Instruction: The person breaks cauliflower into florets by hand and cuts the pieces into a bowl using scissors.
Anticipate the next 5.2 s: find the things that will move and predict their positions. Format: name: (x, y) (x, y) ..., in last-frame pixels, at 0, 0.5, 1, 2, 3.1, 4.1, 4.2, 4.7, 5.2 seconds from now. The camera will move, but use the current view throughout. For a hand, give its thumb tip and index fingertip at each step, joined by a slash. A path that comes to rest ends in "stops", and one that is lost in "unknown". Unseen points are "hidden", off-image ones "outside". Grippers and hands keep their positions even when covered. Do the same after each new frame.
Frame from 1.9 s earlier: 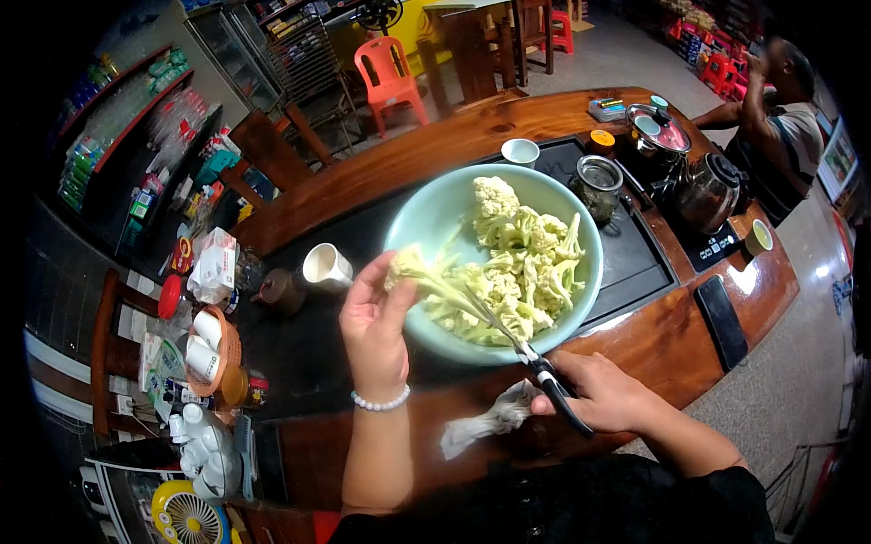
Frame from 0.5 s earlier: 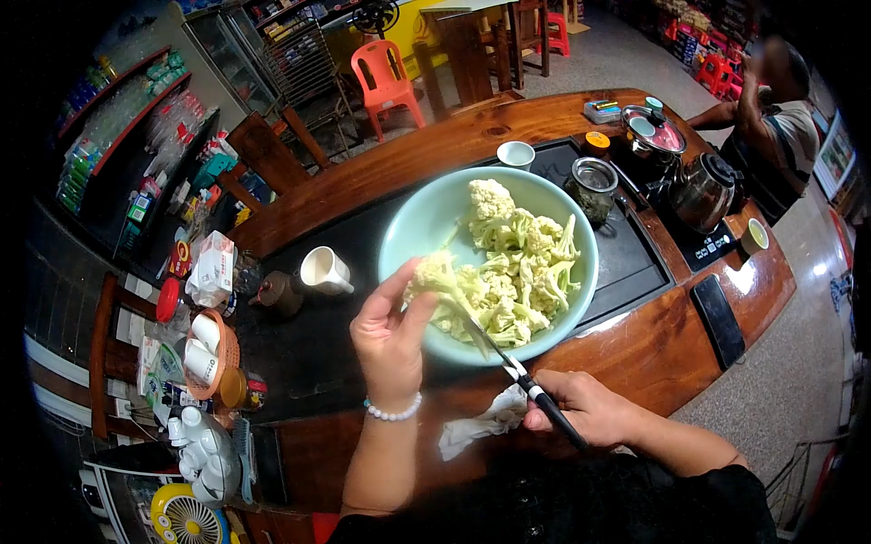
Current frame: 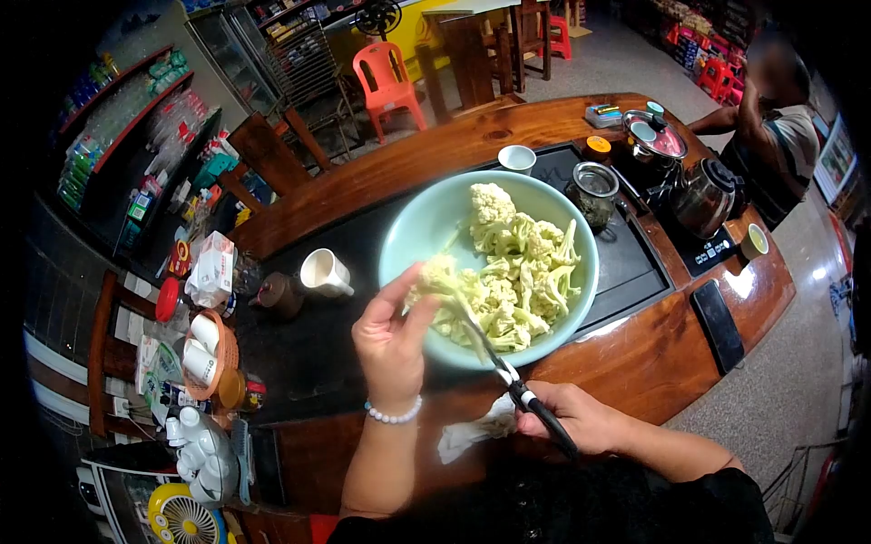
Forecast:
black-handled kitchen scissors: (506, 373) (504, 369) (504, 363) (501, 350) (515, 368) (513, 363) stops
left hand: (434, 298)/(416, 265) (432, 295)/(418, 264) (428, 296)/(417, 263) (443, 302)/(433, 270) (420, 298)/(415, 277) (437, 302)/(435, 282) (438, 302)/(436, 283) (426, 300)/(427, 281) (433, 308)/(435, 278)
right hand: (516, 424)/(514, 417) (511, 414)/(513, 418) (505, 404)/(513, 405) (507, 394)/(512, 401) (524, 422)/(536, 408) (521, 413)/(537, 406) (521, 411)/(537, 404) (515, 405)/(532, 399) (514, 403)/(530, 402)

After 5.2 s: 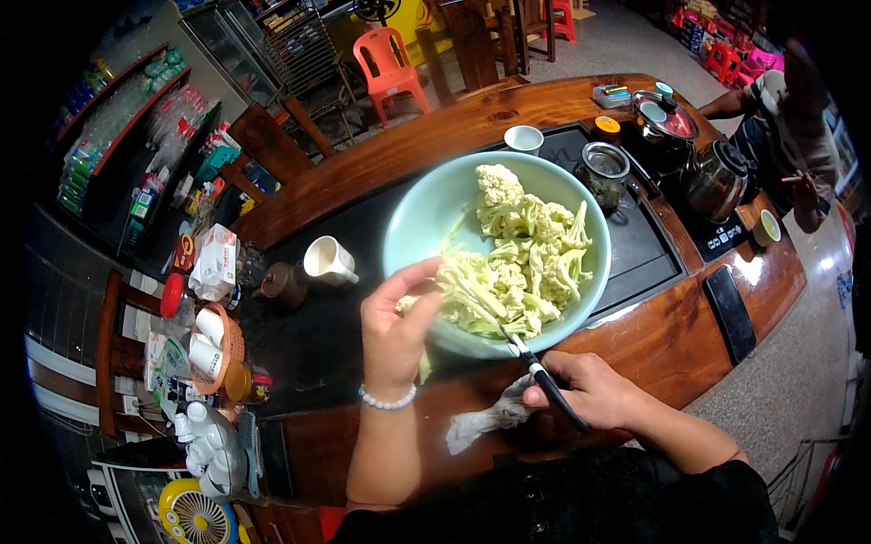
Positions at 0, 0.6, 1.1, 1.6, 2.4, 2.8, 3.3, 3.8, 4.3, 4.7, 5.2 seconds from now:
black-handled kitchen scissors: (521, 350) (523, 345) (530, 348) (541, 323) (533, 319) (526, 325) (511, 360) (587, 332) (606, 327) stops
thick-stemmed cauliflower floret: (456, 280) (458, 274) (445, 297) (445, 301) hidden hidden hidden hidden hidden hidden hidden
cauliflower sprig with pale stalk: (419, 343) (424, 346) (407, 353) (405, 355) (410, 294) (417, 354) (425, 320) hidden hidden hidden hidden
left hand: (439, 296)/(440, 264) (452, 294)/(448, 255) (437, 310)/(444, 271) (433, 311)/(446, 271) (409, 292)/(413, 257) (437, 285)/(438, 262) (387, 271)/(381, 241) (511, 311)/(502, 261) (435, 250)/(429, 246) (478, 278)/(498, 238) (469, 268)/(491, 247)
right hand: (524, 394)/(541, 392) (524, 388)/(535, 388) (541, 401)/(558, 382) (552, 362)/(545, 373) (560, 341)/(539, 382) (550, 349)/(531, 387) (526, 416)/(515, 413) (597, 389)/(584, 393) (615, 384)/(597, 384) stops

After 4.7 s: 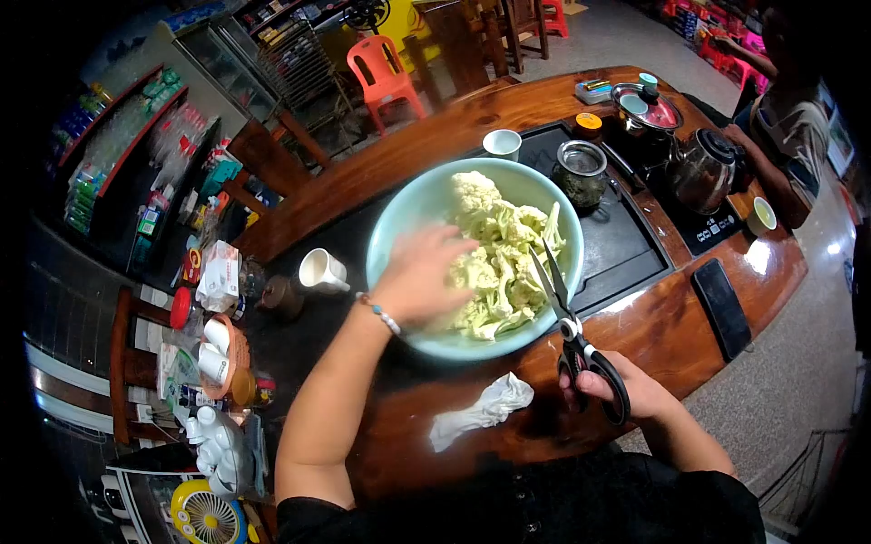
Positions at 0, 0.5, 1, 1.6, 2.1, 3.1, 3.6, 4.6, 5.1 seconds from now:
black-handled kitchen scissors: (570, 328) (571, 328) (577, 324) (564, 329) (558, 329) (488, 372) stops
long-stemmed cauliflower floret: hidden hidden hidden hidden (435, 258) (407, 294) stops
left hand: (451, 284)/(469, 245) (442, 274)/(463, 253) (451, 272)/(463, 258) (373, 272)/(404, 253) (421, 258)/(417, 245) (379, 276)/(372, 263) stops
right hand: (577, 382)/(564, 385) (577, 381)/(564, 385) (581, 375)/(569, 381) (572, 382)/(560, 385) (567, 383)/(558, 386) (504, 424)/(506, 419) (494, 428)/(485, 409) (493, 427)/(490, 411) (493, 423)/(500, 417)

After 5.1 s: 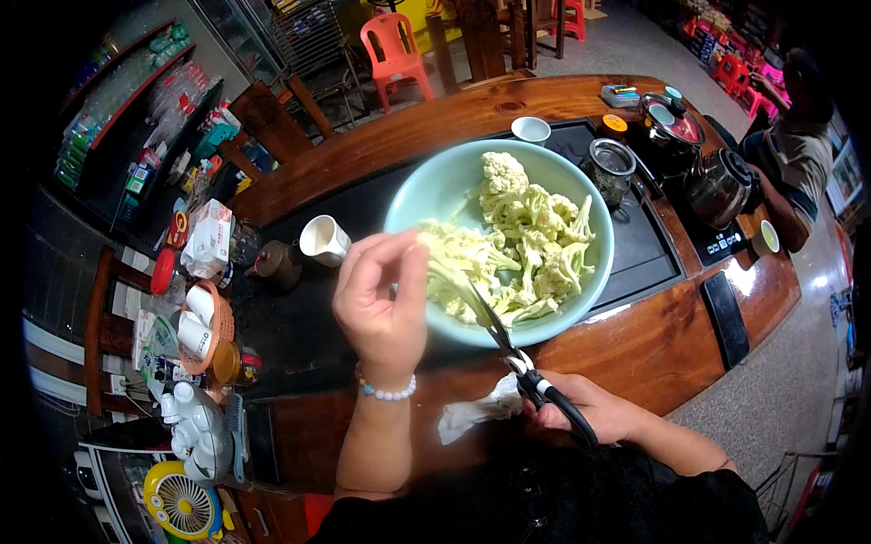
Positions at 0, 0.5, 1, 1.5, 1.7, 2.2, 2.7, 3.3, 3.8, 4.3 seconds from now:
black-handled kitchen scissors: (520, 363) (522, 360) (524, 362) (528, 356) (528, 354) (527, 350) (522, 329) (500, 323) (505, 331) (518, 356)
long-stemmed cauliflower floret: (448, 273) (445, 273) (453, 278) (461, 282) (464, 283) (469, 288) (463, 268) (450, 270) (422, 261) (440, 282)
left hand: (420, 251)/(414, 235) (416, 250)/(411, 236) (424, 252)/(419, 237) (433, 256)/(431, 241) (437, 257)/(436, 243) (441, 258)/(440, 243) (434, 259)/(429, 237) (423, 259)/(417, 244) (393, 249)/(390, 231) (415, 248)/(407, 249)
right hand: (536, 416)/(530, 410) (537, 416)/(520, 403) (537, 418)/(526, 399) (540, 413)/(533, 388) (541, 410)/(547, 392) (536, 407)/(552, 392) (524, 383)/(547, 373) (503, 375)/(536, 374) (514, 374)/(508, 385) (530, 405)/(526, 391)

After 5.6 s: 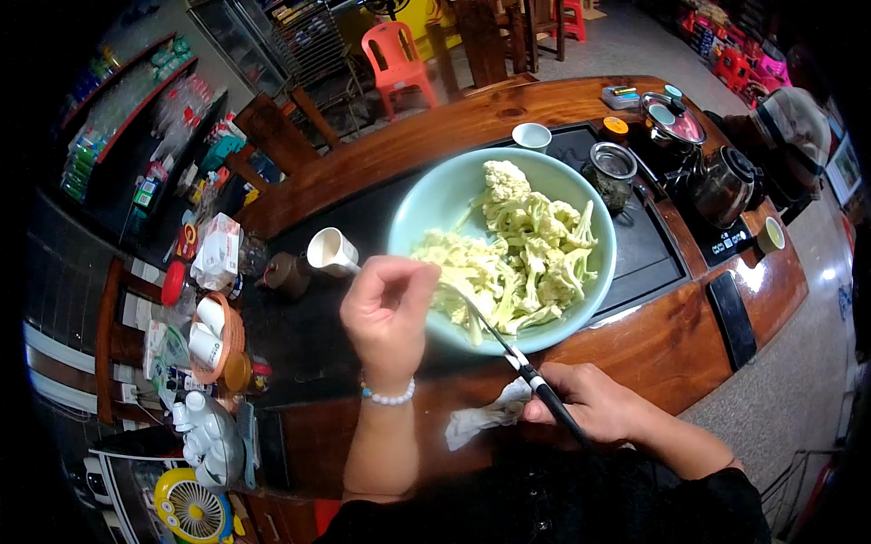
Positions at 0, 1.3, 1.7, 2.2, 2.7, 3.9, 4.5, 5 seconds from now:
black-handled kitchen scissors: (517, 359) (518, 349) (523, 345) (511, 346) (582, 321) (610, 319) stops
left hand: (433, 271)/(422, 272) (436, 283)/(434, 269) (445, 286)/(444, 273) (431, 287)/(432, 274) (462, 284)/(469, 270) (529, 312)/(521, 301) (449, 266)/(469, 242) (546, 300)/(541, 276)
right hand: (523, 409)/(537, 405) (523, 400)/(539, 397) (525, 391)/(545, 387) (517, 393)/(541, 397) (582, 369)/(582, 380) (608, 368)/(609, 378) stops

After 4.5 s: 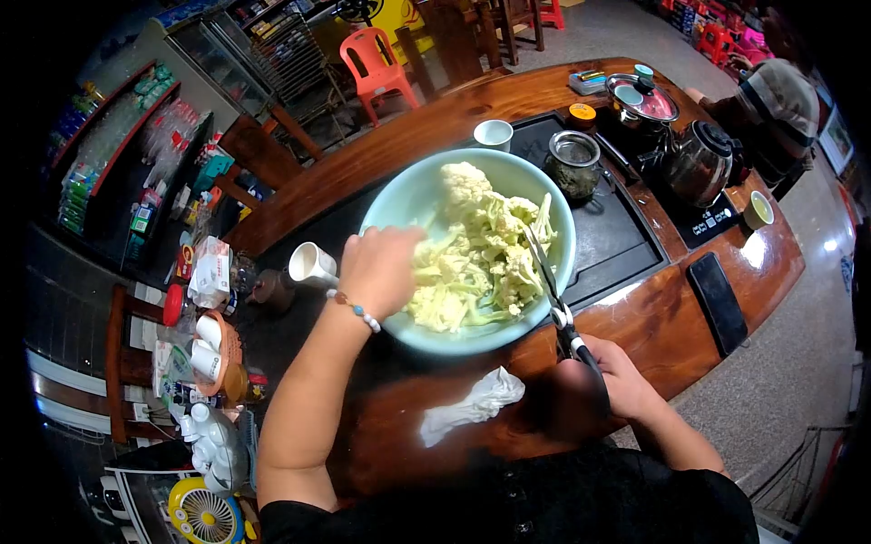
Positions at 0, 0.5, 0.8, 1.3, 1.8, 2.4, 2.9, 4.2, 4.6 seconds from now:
black-handled kitchen scissors: (562, 316) (564, 316) (567, 314) (534, 348) (496, 363) (486, 360) (477, 357) (553, 330) (532, 356)
thin cauliflower sprig: hidden (503, 283) (470, 270) (422, 269) (435, 303) (415, 300) (413, 302) hidden hidden
small cauliflower floret: hidden hidden hidden hidden hidden hidden hidden (440, 273) (406, 276)
left hand: (405, 272)/(424, 247) (507, 297)/(502, 273) (457, 287)/(470, 266) (408, 280)/(417, 246) (406, 296)/(407, 284) (397, 300)/(396, 290) (393, 305)/(394, 295) (424, 286)/(427, 271) (411, 291)/(406, 269)
right hand: (558, 366)/(568, 373) (559, 366)/(570, 375) (561, 364)/(570, 372) (537, 403)/(552, 389) (499, 412)/(525, 398) (487, 404)/(504, 398) (475, 398)/(494, 396) (555, 380)/(565, 391) (537, 406)/(547, 405)

